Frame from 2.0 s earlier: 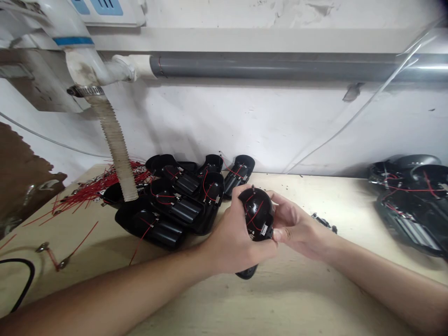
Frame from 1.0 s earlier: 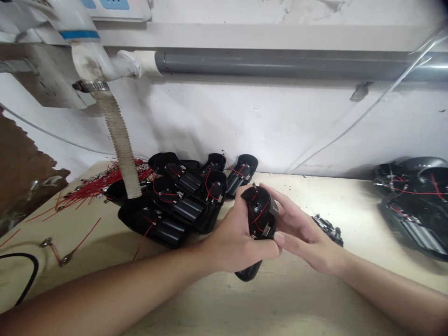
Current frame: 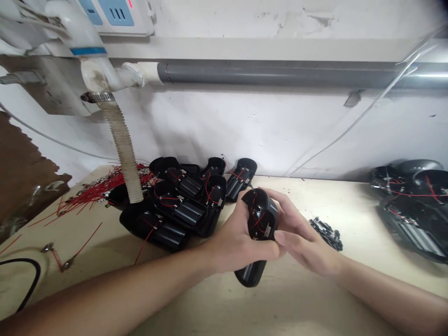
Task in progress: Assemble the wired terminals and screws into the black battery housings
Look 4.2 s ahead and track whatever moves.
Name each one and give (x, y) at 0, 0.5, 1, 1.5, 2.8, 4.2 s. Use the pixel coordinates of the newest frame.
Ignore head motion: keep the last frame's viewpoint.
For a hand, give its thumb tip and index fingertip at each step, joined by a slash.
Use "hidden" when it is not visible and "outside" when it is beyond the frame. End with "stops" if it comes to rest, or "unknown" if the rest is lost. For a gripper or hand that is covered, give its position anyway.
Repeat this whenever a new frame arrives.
black battery housing with red wires: (257, 233) (259, 233) (262, 228) (265, 228) (261, 219) (266, 205)
left hand: (285, 253)/(270, 211) (299, 259)/(271, 204) (302, 256)/(273, 201) (304, 263)/(283, 210) (263, 214)/(259, 190) (266, 222)/(252, 188)
right hand: (273, 231)/(260, 191) (276, 236)/(265, 191) (273, 230)/(267, 190) (279, 235)/(271, 195) (274, 207)/(260, 189) (274, 208)/(271, 193)

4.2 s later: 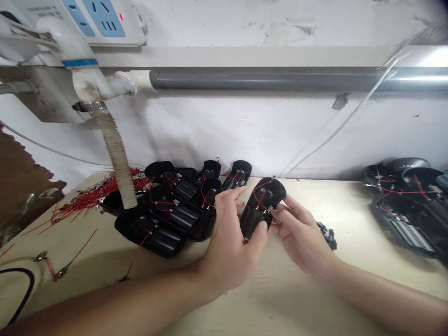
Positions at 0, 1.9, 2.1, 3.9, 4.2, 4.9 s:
black battery housing with red wires: (261, 207) (268, 187) stops
left hand: (260, 224)/(246, 190) (271, 249)/(261, 254) (272, 248)/(263, 253) (285, 262)/(281, 264) (285, 262)/(281, 265) (287, 242)/(270, 207)

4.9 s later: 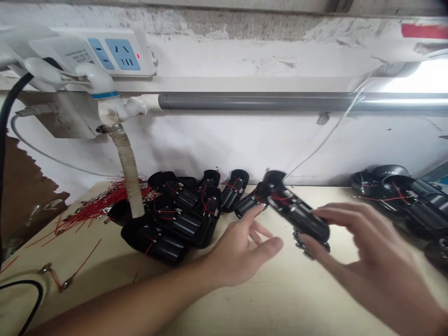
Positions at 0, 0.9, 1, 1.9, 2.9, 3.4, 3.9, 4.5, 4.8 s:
small black plastic insert: hidden hidden hidden hidden hidden hidden (296, 257) (289, 249) (280, 229)
left hand: (283, 245)/(267, 213) (262, 225)/(254, 219) (259, 223)/(249, 216) (256, 227)/(247, 218) (257, 226)/(250, 214) stops

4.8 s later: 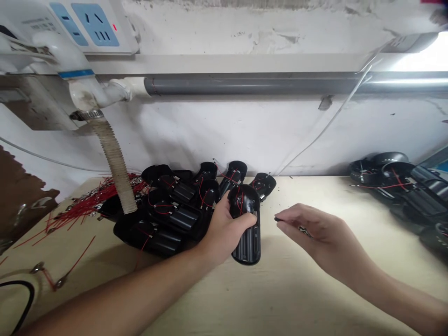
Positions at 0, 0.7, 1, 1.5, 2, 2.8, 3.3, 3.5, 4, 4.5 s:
small black plastic insert: (279, 219) (259, 213) (259, 214) (259, 214) (260, 213) (261, 215) (262, 218) (261, 218) (262, 225) hidden
left hand: (256, 216)/(248, 207) (251, 212)/(246, 204) (252, 213)/(247, 204) (252, 214)/(246, 205) (255, 215)/(248, 205) (256, 214)/(250, 205) (256, 215)/(253, 205) (258, 215)/(254, 208) (260, 228)/(247, 196) (279, 253)/(261, 200)
right hand: (279, 224)/(277, 224) (258, 215)/(257, 211) (260, 214)/(256, 209) (261, 216)/(259, 212) (260, 218)/(260, 215) (262, 218)/(259, 213) (262, 218)/(264, 212) (260, 218)/(262, 218) (261, 230)/(266, 227) (267, 243)/(270, 234)

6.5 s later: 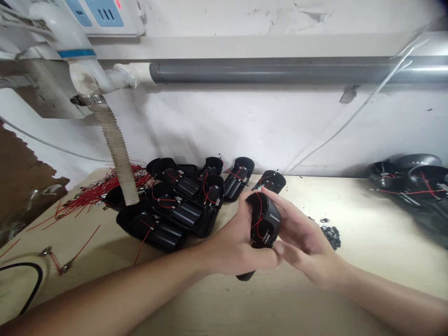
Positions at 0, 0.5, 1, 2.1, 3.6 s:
black battery housing with red wires: (260, 232) (262, 232) (260, 230) (257, 228) (274, 222)
left hand: (284, 260)/(270, 209) (298, 261)/(279, 207) (295, 258)/(289, 217) (288, 253)/(267, 197) (273, 245)/(279, 199)
right hand: (270, 242)/(264, 192) (273, 242)/(263, 193) (271, 236)/(263, 189) (272, 229)/(266, 187) (276, 236)/(281, 218)

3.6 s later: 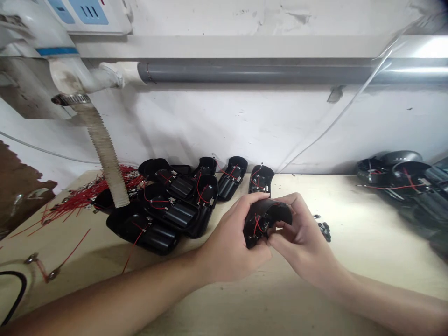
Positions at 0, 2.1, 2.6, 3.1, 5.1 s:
black battery housing with red wires: (266, 220) (228, 219) stops
black battery housing with red wires: (416, 185) hidden hidden (280, 241) (286, 273)
left hand: (265, 242)/(271, 197) (295, 298)/(290, 261) (293, 298)/(288, 245) (289, 254)/(268, 202) (291, 294)/(287, 254)

